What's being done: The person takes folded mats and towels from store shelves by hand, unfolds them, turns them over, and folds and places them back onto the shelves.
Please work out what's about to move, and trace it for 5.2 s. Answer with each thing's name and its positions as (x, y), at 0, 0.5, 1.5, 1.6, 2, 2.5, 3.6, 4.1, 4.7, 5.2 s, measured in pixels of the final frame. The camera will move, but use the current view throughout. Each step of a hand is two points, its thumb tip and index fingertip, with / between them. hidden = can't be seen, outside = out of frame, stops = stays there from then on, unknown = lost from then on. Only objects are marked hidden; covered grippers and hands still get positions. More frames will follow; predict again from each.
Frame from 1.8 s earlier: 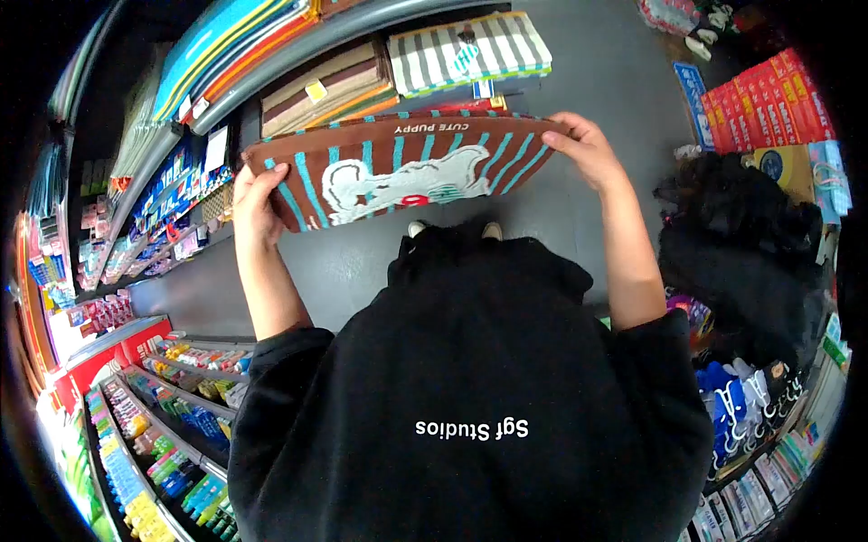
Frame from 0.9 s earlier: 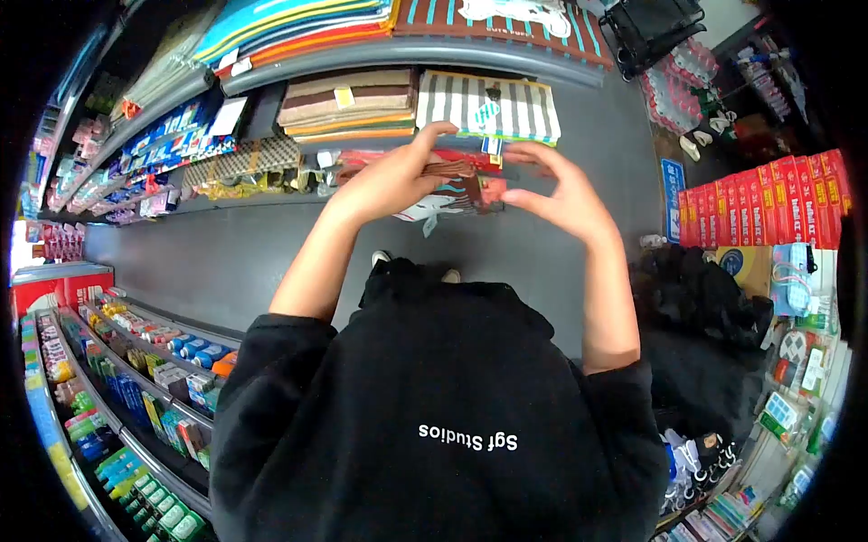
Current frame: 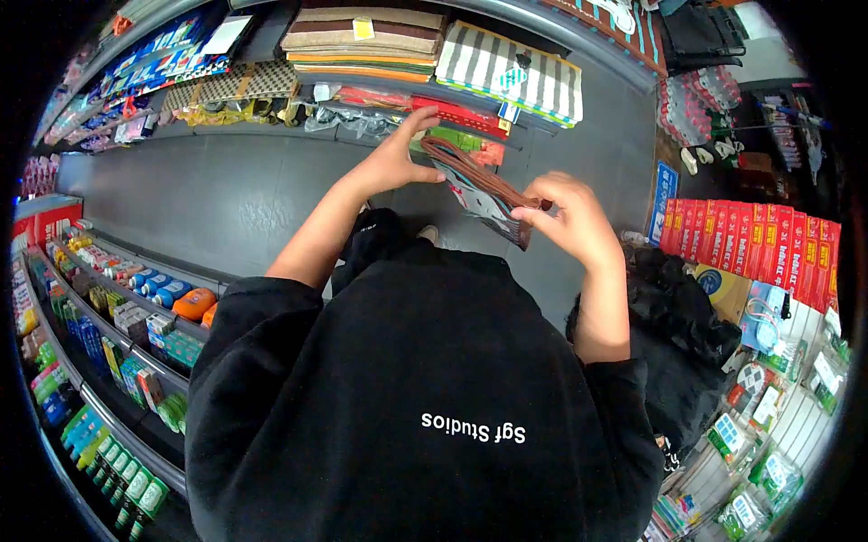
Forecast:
brown towel with blue stripes and white puppy: (475, 187) (504, 174) (530, 201) (542, 201) (567, 188) (537, 161) outside outside outside outside
left hand: (442, 173)/(440, 110) (470, 157)/(472, 150) (411, 137)/(424, 139) (429, 154)/(440, 155) (462, 152)/(479, 156) (460, 89)/(458, 96) outside outside outside outside
right hand: (519, 216)/(533, 203) (557, 207)/(573, 205) (572, 183)/(591, 189) (586, 183)/(604, 191) (700, 165)/(681, 153) (634, 165)/(618, 174) (675, 22)/(670, 30) (652, 24)/(657, 37) (658, 33)/(660, 51) (620, 32)/(627, 15)

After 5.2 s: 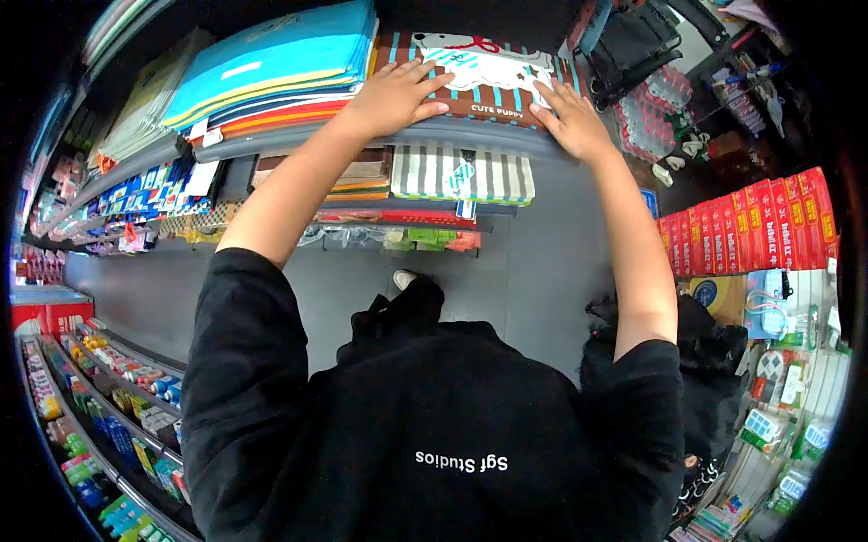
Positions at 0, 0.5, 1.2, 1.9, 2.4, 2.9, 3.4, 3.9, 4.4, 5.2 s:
brown towel with blue stripes and white puppy: hidden hidden hidden hidden hidden (130, 296) (202, 303) (214, 312) (191, 286) (191, 297)
left hand: (442, 109)/(450, 75) (376, 166)/(382, 128) (161, 183)/(158, 173) unknown
right hand: (533, 109)/(540, 84) (551, 184)/(557, 165) (412, 171)/(422, 163) unknown

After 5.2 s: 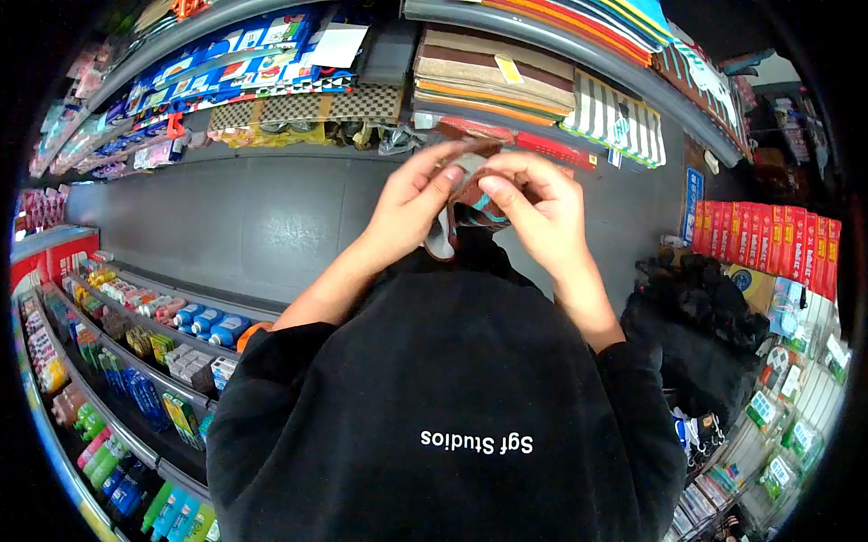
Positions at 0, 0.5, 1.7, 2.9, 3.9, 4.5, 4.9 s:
brown towel with blue stripes and white puppy: (468, 196) (480, 211) (486, 210) (471, 172) (481, 181) stops
left hand: (455, 169)/(466, 144) (474, 193)/(484, 178) (438, 196)/(442, 180) (300, 144)/(292, 135) (338, 192)/(356, 182) (329, 182)/(328, 166) (320, 167)/(313, 151)
right hand: (487, 182)/(482, 170) (493, 177)/(496, 167) (546, 184)/(541, 176) (635, 174)/(641, 163) (628, 172)/(631, 162) (651, 180)/(654, 170) (661, 181)/(663, 172)

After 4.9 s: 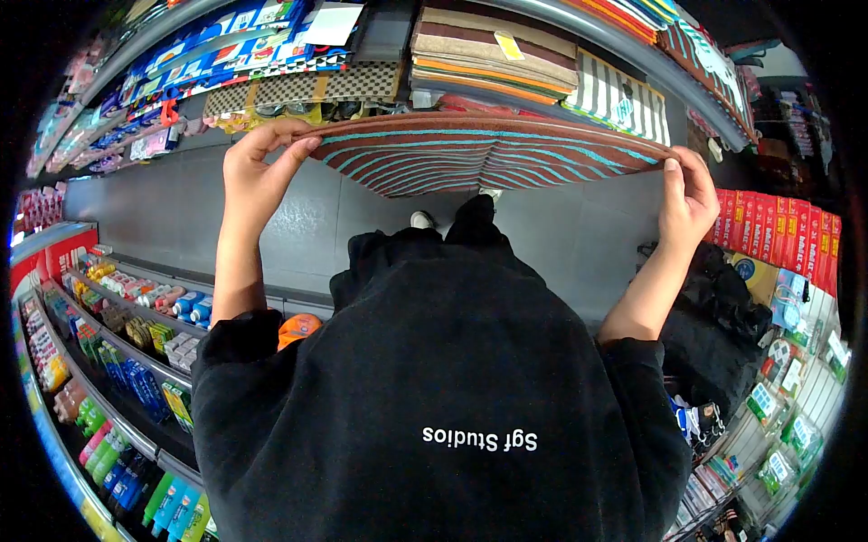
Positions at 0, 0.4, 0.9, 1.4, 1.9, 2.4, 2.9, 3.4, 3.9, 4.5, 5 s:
brown towel with blue stripes and white puppy: (484, 153) (483, 141) (477, 158) (476, 144) (476, 140) (481, 140) (477, 173) (471, 189) (475, 185) (498, 186) (489, 187)
left hand: (311, 141)/(304, 125) (309, 104)/(314, 106) (324, 101)/(327, 108) (411, 117)/(404, 121) (460, 153)/(453, 144) (467, 163)/(459, 144) (436, 187)/(446, 170) (418, 193)/(419, 175) (410, 185)/(415, 168) (451, 201)/(461, 185) (443, 198)/(450, 182)
right hand: (669, 158)/(672, 149) (666, 148)/(663, 139) (646, 144)/(636, 138) (540, 148)/(541, 145) (475, 155)/(486, 150) (480, 161)/(480, 151) (547, 182)/(523, 157) (542, 199)/(531, 184) (546, 200)/(546, 188) (549, 174)/(556, 167) (536, 182)/(545, 178)

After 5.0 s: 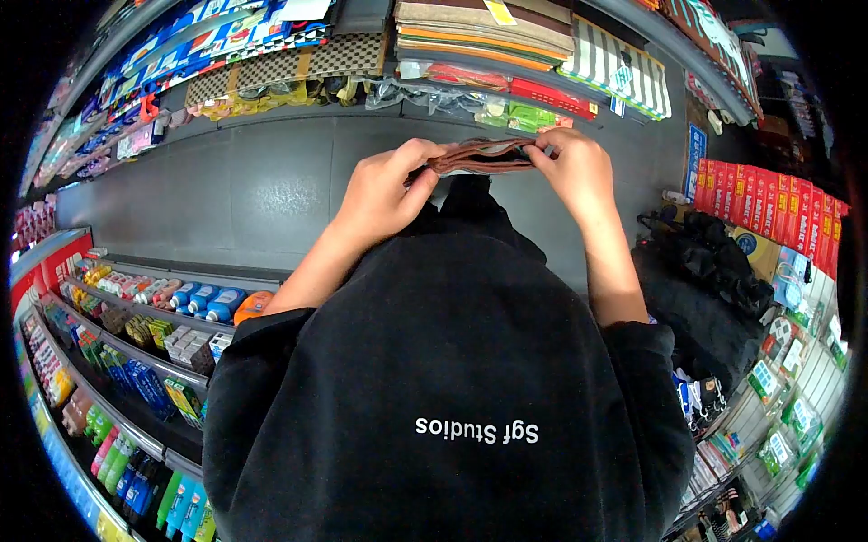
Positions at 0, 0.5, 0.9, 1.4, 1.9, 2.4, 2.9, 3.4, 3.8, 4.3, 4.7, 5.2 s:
brown towel with blue stripes and white puppy: (481, 157) (485, 166) (485, 179) (485, 180) (479, 184) (485, 187) (479, 184) (473, 175) (490, 178) (527, 168) (538, 177) (534, 198)
left hand: (432, 171)/(439, 153) (441, 184)/(455, 167) (440, 190)/(453, 174) (441, 185)/(452, 169) (426, 175)/(437, 159) (431, 176)/(438, 160) (433, 179)/(440, 163) (459, 176)/(452, 148) (458, 185)/(451, 156) (439, 171)/(431, 157) (438, 179)/(431, 168) (443, 174)/(443, 161)
right hand: (533, 151)/(542, 146) (525, 157)/(528, 146) (524, 167)/(533, 163) (521, 170)/(537, 169) (538, 195)/(551, 196) (538, 201)/(547, 204) (559, 197)/(564, 179) (473, 179)/(472, 157) (535, 182)/(537, 163) (620, 179)/(627, 154) (639, 197)/(646, 163) (636, 260)/(649, 210)

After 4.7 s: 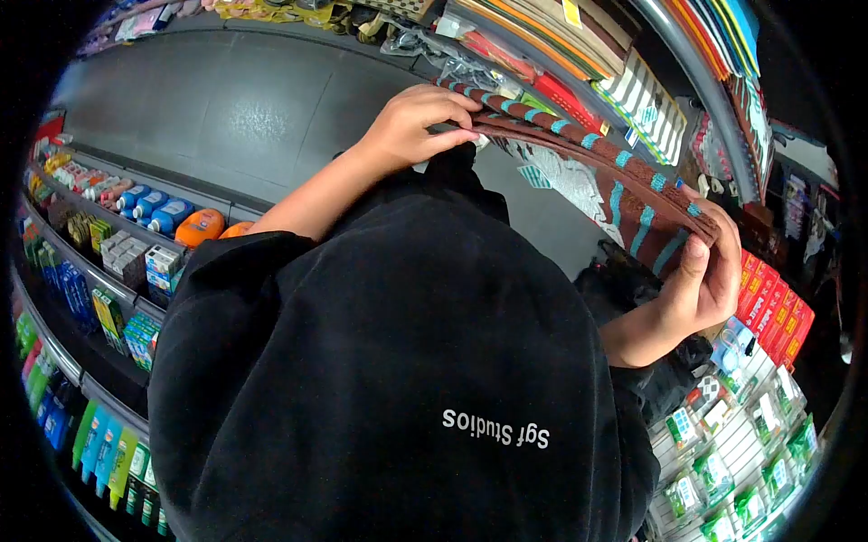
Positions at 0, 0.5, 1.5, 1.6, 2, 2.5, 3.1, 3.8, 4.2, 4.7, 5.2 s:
brown towel with blue stripes and white puppy: (590, 173) (584, 191) (596, 206) (596, 207) (584, 219) (588, 182) (584, 177) (596, 173) (601, 135) (612, 164) (583, 139)
left hand: (468, 137)/(465, 123) (477, 133)/(483, 121) (474, 151)/(494, 117) (472, 150)/(490, 106) (479, 162)/(499, 127) (460, 132)/(464, 112) (452, 119)/(454, 98) (444, 96)/(440, 76) (435, 57)/(425, 44) (446, 137)/(466, 83) (609, 134)/(618, 129)
right hand: (690, 229)/(700, 205) (686, 283)/(695, 244) (714, 296)/(727, 259) (715, 304)/(728, 264) (697, 339)/(709, 294) (711, 278)/(720, 246) (718, 263)/(725, 243) (727, 252)/(736, 240) (721, 220)/(725, 207) (665, 186)/(673, 166) (621, 129)/(640, 103)

